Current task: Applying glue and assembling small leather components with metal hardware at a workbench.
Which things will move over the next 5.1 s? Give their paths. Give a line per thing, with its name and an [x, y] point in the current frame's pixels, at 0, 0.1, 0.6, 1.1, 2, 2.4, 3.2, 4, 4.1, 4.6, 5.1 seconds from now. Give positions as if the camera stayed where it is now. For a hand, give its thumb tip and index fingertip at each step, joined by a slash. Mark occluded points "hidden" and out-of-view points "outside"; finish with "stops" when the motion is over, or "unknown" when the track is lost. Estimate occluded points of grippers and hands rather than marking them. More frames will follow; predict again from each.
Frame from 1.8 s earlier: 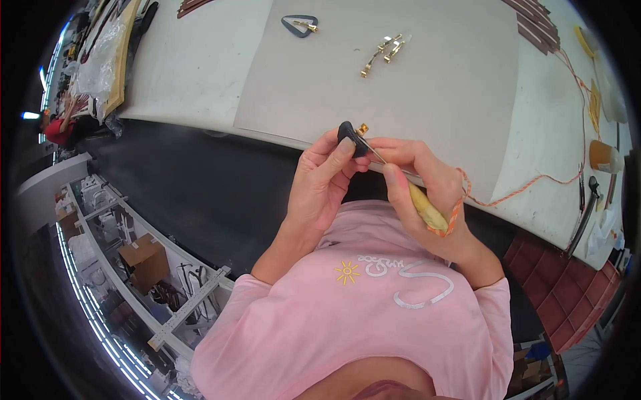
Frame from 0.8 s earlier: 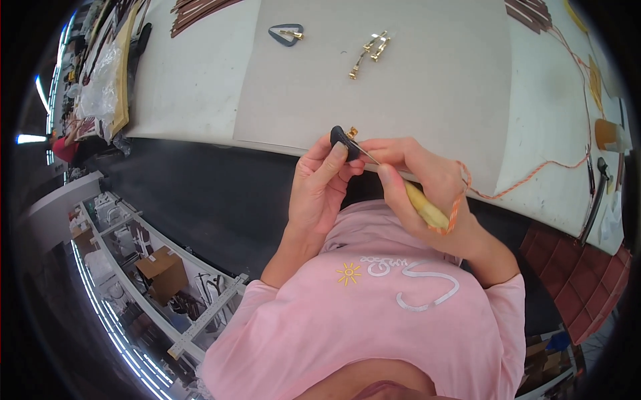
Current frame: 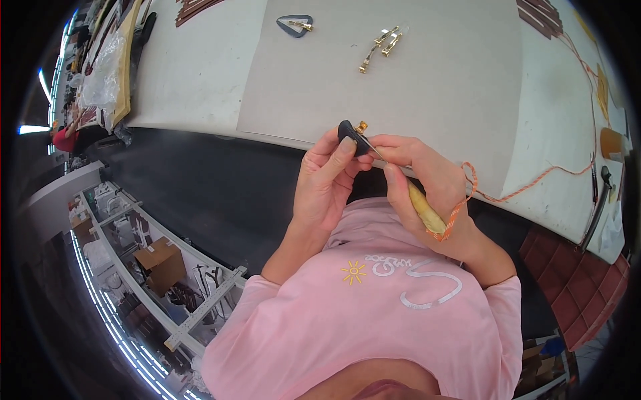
dark leather tab with gold clasp: [354, 138] [354, 138] [351, 139] [342, 139] [347, 140] [349, 137] [352, 136] [349, 137] [350, 137] [349, 122] [411, 120]
awl with yellow handle and orange cord: [415, 197] [417, 196] [416, 191] [408, 199] [409, 197] [408, 191] [414, 197] [412, 197] [412, 194] [473, 192] [480, 155]
left hand: [345, 142]/[350, 129] [345, 142]/[351, 129] [343, 142]/[349, 129] [332, 142]/[339, 130] [337, 143]/[343, 130] [340, 140]/[348, 130] [343, 139]/[353, 128] [339, 140]/[349, 132] [339, 139]/[348, 131] [335, 130]/[343, 113] [400, 126]/[401, 106]
right hand: [389, 166]/[387, 155] [391, 166]/[389, 155] [396, 164]/[387, 154] [380, 170]/[380, 159] [382, 170]/[384, 157] [392, 162]/[381, 152] [388, 164]/[381, 154] [382, 165]/[380, 157] [383, 165]/[381, 157] [448, 142]/[428, 111] [435, 123]/[433, 105]

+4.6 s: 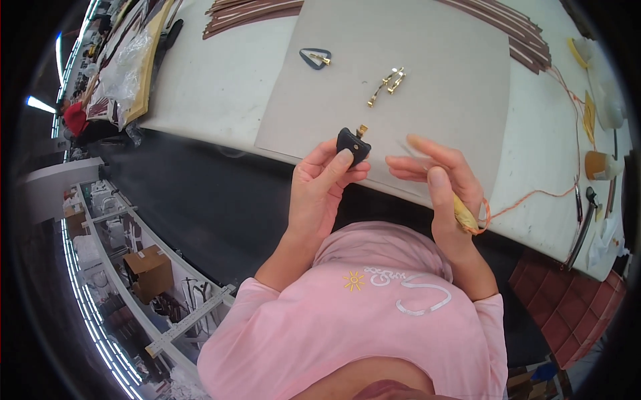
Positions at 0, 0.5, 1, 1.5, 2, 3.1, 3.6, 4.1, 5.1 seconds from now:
dark leather tab with gold clasp: [353, 146] [404, 146] [411, 159] [409, 171] [410, 178] [407, 174] [406, 169] [404, 165] [400, 146]
awl with yellow handle and orange cord: [453, 203] [459, 174] [470, 169] [460, 183] [459, 188] [449, 188] [453, 186] [452, 175] [455, 146]
left hand: [340, 152]/[348, 139] [394, 150]/[396, 134] [407, 165]/[405, 156] [405, 179]/[403, 170] [405, 185]/[403, 180] [403, 178]/[402, 179] [404, 173]/[401, 174] [398, 167]/[399, 165] [398, 144]/[397, 141]
right hand: [432, 163]/[416, 138] [423, 149]/[421, 134] [429, 152]/[428, 139] [426, 164]/[428, 152] [422, 177]/[426, 164] [415, 173]/[423, 161] [421, 169]/[423, 156] [419, 157]/[417, 146] [411, 129]/[406, 124]

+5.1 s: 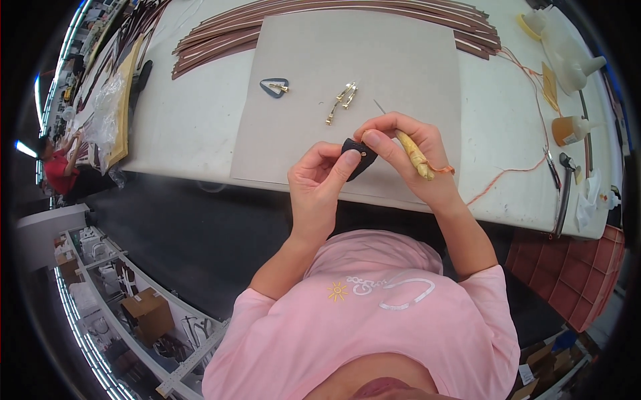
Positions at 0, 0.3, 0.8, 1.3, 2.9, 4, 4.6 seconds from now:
dark leather tab with gold clasp: [359, 156] [349, 140] [356, 126] [354, 127] [356, 157] [360, 166] [360, 166]
awl with yellow handle and orange cord: [409, 146] [415, 140] [404, 145] [403, 151] [401, 158] [407, 166] [408, 170]
left hand: [356, 155]/[356, 152] [341, 141]/[346, 135] [356, 147]/[355, 125] [351, 143]/[352, 127] [346, 157]/[346, 137] [356, 167]/[356, 156] [361, 169]/[360, 161]
right hand: [366, 139]/[361, 136] [373, 125]/[369, 118] [366, 138]/[370, 134] [363, 141]/[368, 137] [364, 153]/[366, 156] [381, 153]/[381, 147] [377, 159]/[377, 150]

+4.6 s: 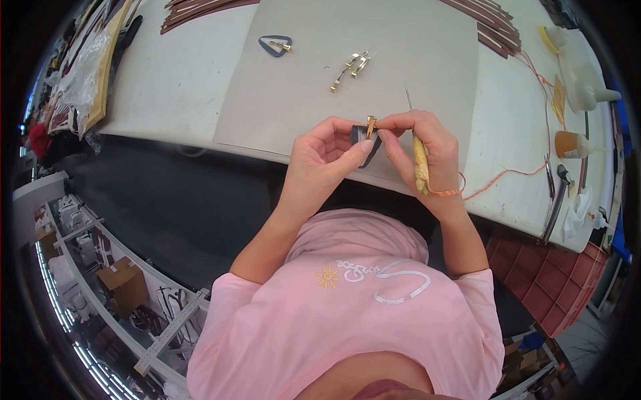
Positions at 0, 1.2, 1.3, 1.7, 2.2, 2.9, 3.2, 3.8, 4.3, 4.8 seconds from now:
dark leather tab with gold clasp: [367, 141] [315, 182] stops
awl with yellow handle and orange cord: [419, 153] [383, 201] [381, 198] [377, 188] [356, 206] [355, 206] [354, 205] [354, 209] [361, 206] [355, 203]
left hand: [368, 144]/[367, 135] [309, 181]/[314, 173] [307, 181]/[313, 174] [304, 179]/[309, 175] [306, 179]/[309, 175] [304, 178]/[310, 172] [302, 176]/[310, 173] [305, 176]/[309, 172] stops
right hand: [386, 136]/[389, 125] [366, 183]/[370, 182] [359, 183]/[364, 185] [358, 173]/[356, 163] [342, 189]/[335, 177] [340, 188]/[335, 177] [339, 186]/[335, 178] [342, 189]/[330, 178] [343, 189]/[338, 179] [340, 185]/[334, 176]

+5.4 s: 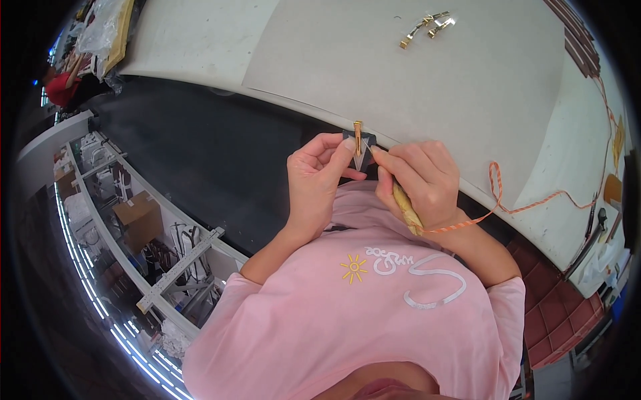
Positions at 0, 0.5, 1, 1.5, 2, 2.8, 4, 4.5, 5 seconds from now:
dark leather tab with gold clasp: [359, 147] [363, 152] [392, 155] [422, 111] [421, 111] [427, 117] [445, 130] [439, 126] [443, 118]
awl with yellow handle and orange cord: [401, 196] [426, 194] [470, 167] [470, 141] [466, 151] [468, 155] [475, 168] [473, 163] [476, 156]
left hand: [350, 141]/[356, 141] [347, 139]/[360, 139] [378, 136]/[416, 134] [403, 111]/[399, 100] [403, 114]/[397, 104] [394, 106]/[402, 108] [420, 126]/[430, 114] [421, 113]/[425, 112] [426, 112]/[429, 104]
right hand: [389, 166]/[383, 154] [399, 169]/[396, 153] [400, 160]/[422, 82] [422, 126]/[433, 100] [417, 119]/[430, 118] [419, 130]/[436, 117] [437, 140]/[448, 126] [433, 139]/[447, 130] [437, 131]/[447, 127]

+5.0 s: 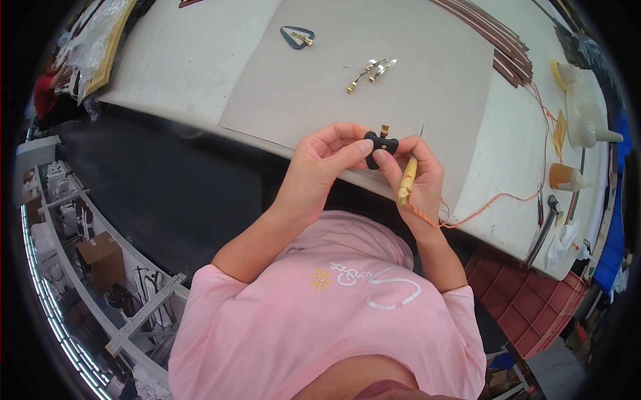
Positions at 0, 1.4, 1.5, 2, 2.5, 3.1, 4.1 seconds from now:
dark leather tab with gold clasp: [381, 146] [374, 137] [373, 137] [368, 141] [373, 132] stops
awl with yellow handle and orange cord: [411, 172] [404, 163] [403, 162] [398, 166] [407, 157] stops
left hand: [366, 142]/[369, 136] [360, 135]/[365, 130] [360, 135]/[363, 129] [355, 137]/[359, 133] [360, 132]/[364, 126] stops
right hand: [377, 156]/[385, 153] [370, 145]/[380, 147] [368, 144]/[379, 147] [362, 151]/[374, 148] [370, 141]/[378, 142] stops

